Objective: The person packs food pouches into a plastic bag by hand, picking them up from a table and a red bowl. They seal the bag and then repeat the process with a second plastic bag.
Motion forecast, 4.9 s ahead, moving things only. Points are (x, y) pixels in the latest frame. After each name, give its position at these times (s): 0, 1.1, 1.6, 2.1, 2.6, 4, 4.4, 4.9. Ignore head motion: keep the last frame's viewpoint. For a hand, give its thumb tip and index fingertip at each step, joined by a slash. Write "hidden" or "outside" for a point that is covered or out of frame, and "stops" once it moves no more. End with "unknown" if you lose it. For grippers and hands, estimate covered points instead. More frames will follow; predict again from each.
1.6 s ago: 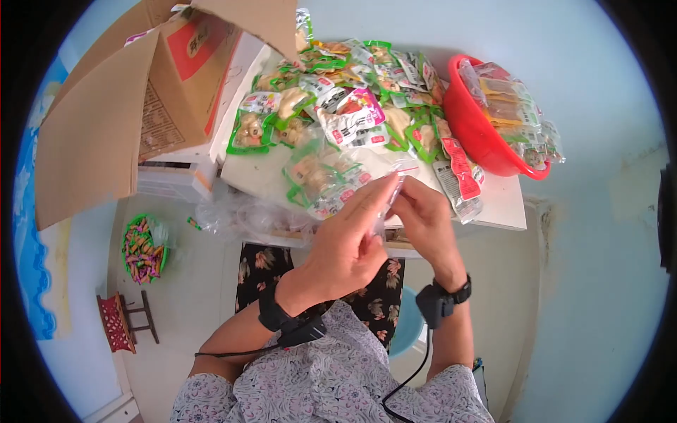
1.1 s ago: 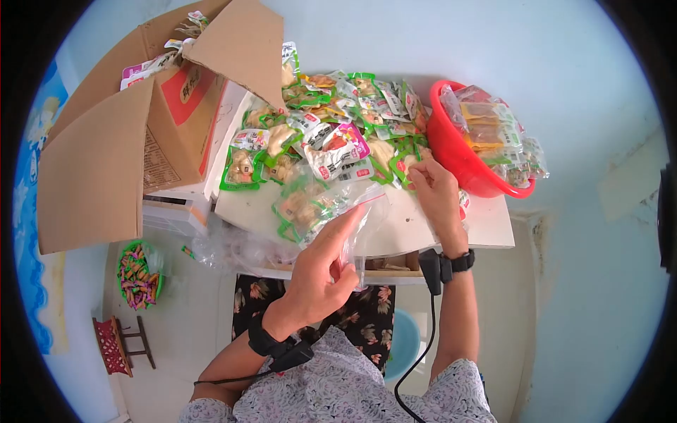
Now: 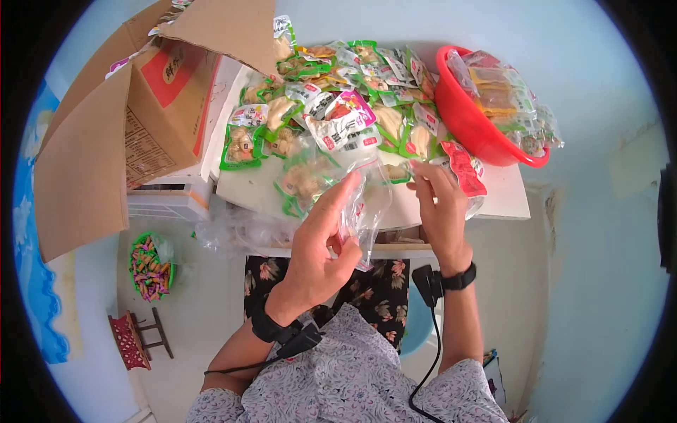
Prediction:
clear zip bag: (336, 190) (342, 198) (340, 190) (326, 183) (336, 190) (308, 150) (291, 183) (310, 154)
green-edged pouch of food chunks: (402, 171) (365, 185) (378, 172) (337, 167) (319, 161) (279, 153) (291, 200) (289, 184)
left hand: (347, 240)/(350, 174) (400, 243)/(419, 169) (397, 234)/(411, 162) (387, 215)/(391, 137) (412, 250)/(432, 182) (328, 236)/(296, 188) (315, 216)/(267, 154) (324, 207)/(312, 175)
right hand: (422, 179)/(421, 169) (397, 211)/(400, 199) (414, 189)/(414, 186) (374, 203)/(378, 188) (370, 186)/(354, 160) (353, 123)/(299, 76) (338, 148)/(277, 112) (396, 167)/(426, 107)

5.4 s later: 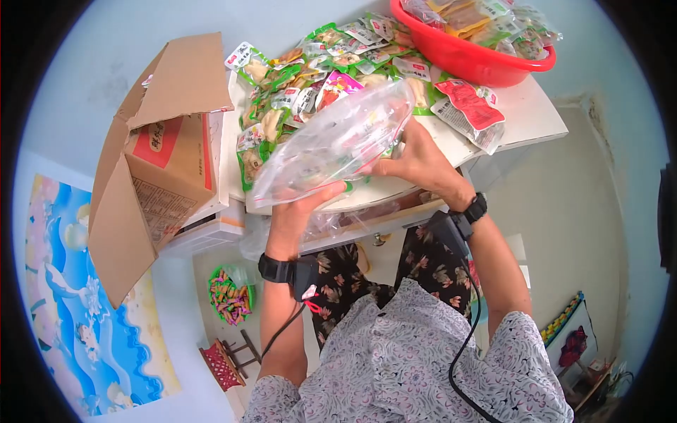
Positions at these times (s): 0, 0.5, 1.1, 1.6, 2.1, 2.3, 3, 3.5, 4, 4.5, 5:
clear zip bag: (333, 146) (341, 170) (305, 122) (302, 124) (295, 133) (292, 138) (288, 139) (301, 134) (340, 124) (339, 122) (353, 149)
green-edged pouch of food chunks: hidden hidden (305, 168) (298, 177) (284, 189) (283, 190) (272, 196) (286, 186) (313, 177) (328, 175) (323, 180)
left hand: (338, 189)/(329, 162) (335, 186)/(323, 157) (256, 114)/(266, 102) (224, 107)/(226, 83) (213, 116)/(202, 81) (211, 116)/(203, 81) (205, 137)/(212, 125) (236, 151)/(194, 103) (317, 164)/(302, 130) (312, 163)/(310, 142) (309, 148)/(311, 134)
right hand: (363, 173)/(370, 104) (364, 176)/(362, 121) (349, 79)/(332, 71) (363, 53)/(350, 49) (385, 59)/(364, 29) (386, 65)/(375, 47) (377, 47)/(378, 34) (399, 27)/(397, 21) (418, 117)/(418, 54) (365, 157)/(370, 132) (359, 141)/(351, 122)

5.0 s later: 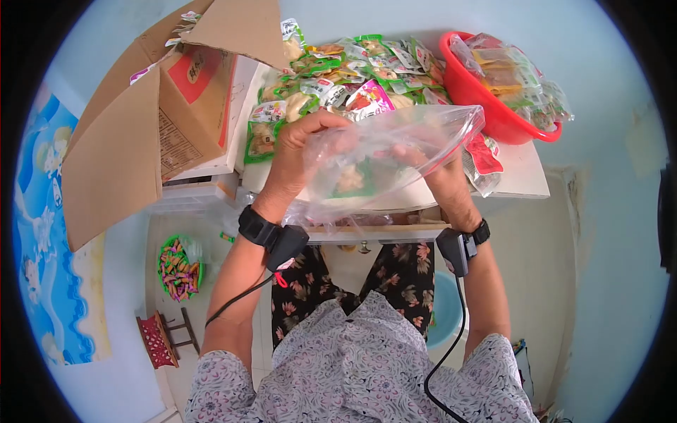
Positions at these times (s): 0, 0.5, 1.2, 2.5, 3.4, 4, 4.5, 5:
clear zip bag: (386, 157) (371, 124) (361, 161) (376, 153) (477, 46) stops
green-edged pouch of food chunks: (349, 176) (345, 176) (344, 178) (359, 149) hidden hidden hidden hidden
left hand: (345, 142)/(351, 129) (336, 117)/(351, 116) (330, 137)/(303, 94) (345, 189)/(331, 124) (339, 185)/(324, 128) (332, 178)/(334, 145) (278, 201)/(272, 179) (280, 238)/(282, 218)
right hand: (396, 151)/(392, 132) (416, 122)/(398, 127) (396, 151)/(408, 159) (398, 130)/(403, 135) (495, 32)/(497, 34) (475, 52)/(466, 42) (405, 195)/(398, 187) (409, 196)/(401, 190)

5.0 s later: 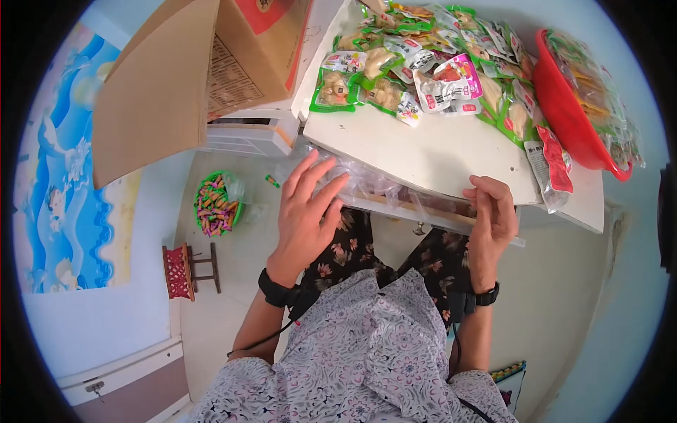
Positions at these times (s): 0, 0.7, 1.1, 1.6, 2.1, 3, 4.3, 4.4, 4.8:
clear zip bag: (354, 180) (436, 193) (449, 200) (410, 207) (432, 198) (420, 207) (424, 173) (423, 170) (410, 182)
left hand: (336, 201)/(343, 180) (425, 201)/(441, 171) (410, 214)/(385, 148) (392, 197)/(390, 193) (379, 204)/(377, 186) (379, 217)/(386, 165) (356, 138)/(367, 141) (350, 130)/(362, 136) (346, 125)/(352, 125)
right hand: (483, 191)/(477, 182) (430, 206)/(430, 182) (491, 193)/(476, 182) (487, 222)/(494, 172) (511, 179)/(495, 180) (485, 188)/(479, 190) (503, 181)/(507, 148) (501, 178)/(502, 145) (488, 192)/(500, 156)

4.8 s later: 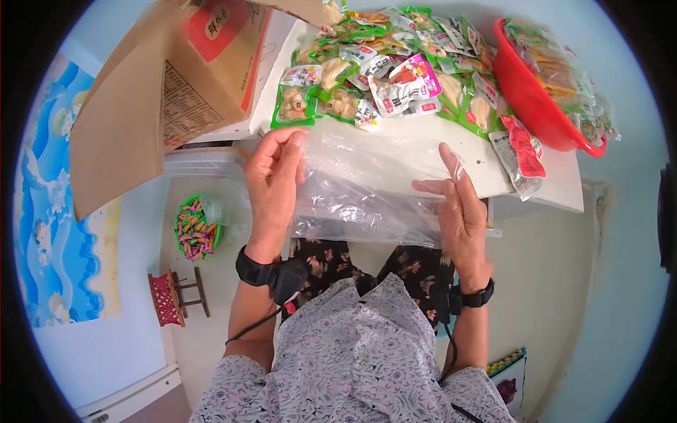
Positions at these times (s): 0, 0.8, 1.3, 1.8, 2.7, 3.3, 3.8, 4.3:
clear zip bag: (370, 188) (351, 128) (357, 131) (338, 135) (356, 135) (362, 141) (345, 143) (340, 143)
pink and white food pouch: (405, 84) (405, 84) (405, 84) (405, 84) (460, 110) (561, 182) (555, 173) (555, 173)
left hand: (302, 139)/(308, 138) (420, 151)/(404, 142) (408, 147)/(391, 140) (393, 152)/(388, 150) stops
right hand: (451, 188)/(459, 150) (427, 122)/(418, 100) (452, 138)/(437, 118) (438, 93)/(426, 73) (489, 129)/(496, 126) (573, 202)/(570, 197) (527, 151)/(531, 143) (466, 117)/(481, 98)

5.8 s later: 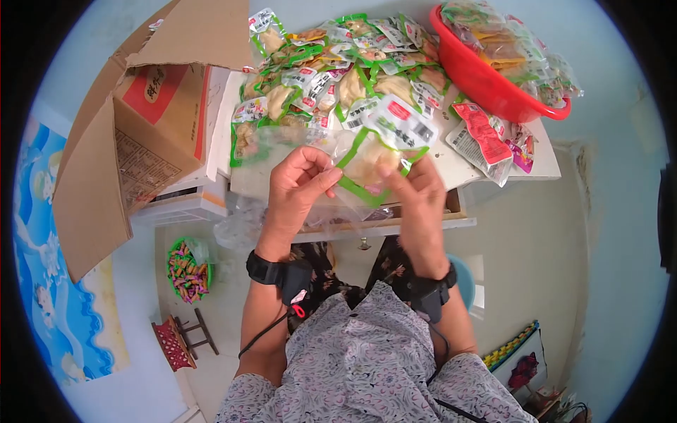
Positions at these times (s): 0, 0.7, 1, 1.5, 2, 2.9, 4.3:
clear zip bag: (296, 169) (301, 179) (311, 168) (297, 179) (288, 189) (313, 177) (313, 183)
green-edged pouch of pale strips: (383, 150) (378, 190) (323, 162) (293, 181) (273, 196) (287, 184) (285, 186)
green-edged pouch of pale strips: (398, 89) (398, 89) (398, 89) (398, 89) (398, 89) (398, 91) (414, 168)
left hand: (337, 172)/(330, 168) (365, 166)/(362, 164) (390, 170)/(390, 164) (353, 174)/(348, 172) (340, 169)/(337, 167) (360, 167)/(356, 167) (359, 163)/(359, 167)
right hand: (386, 164)/(395, 143) (391, 184)/(393, 186) (382, 171)/(372, 169) (364, 173)/(363, 169) (348, 173)/(334, 154) (426, 107)/(421, 96) (446, 168)/(450, 165)

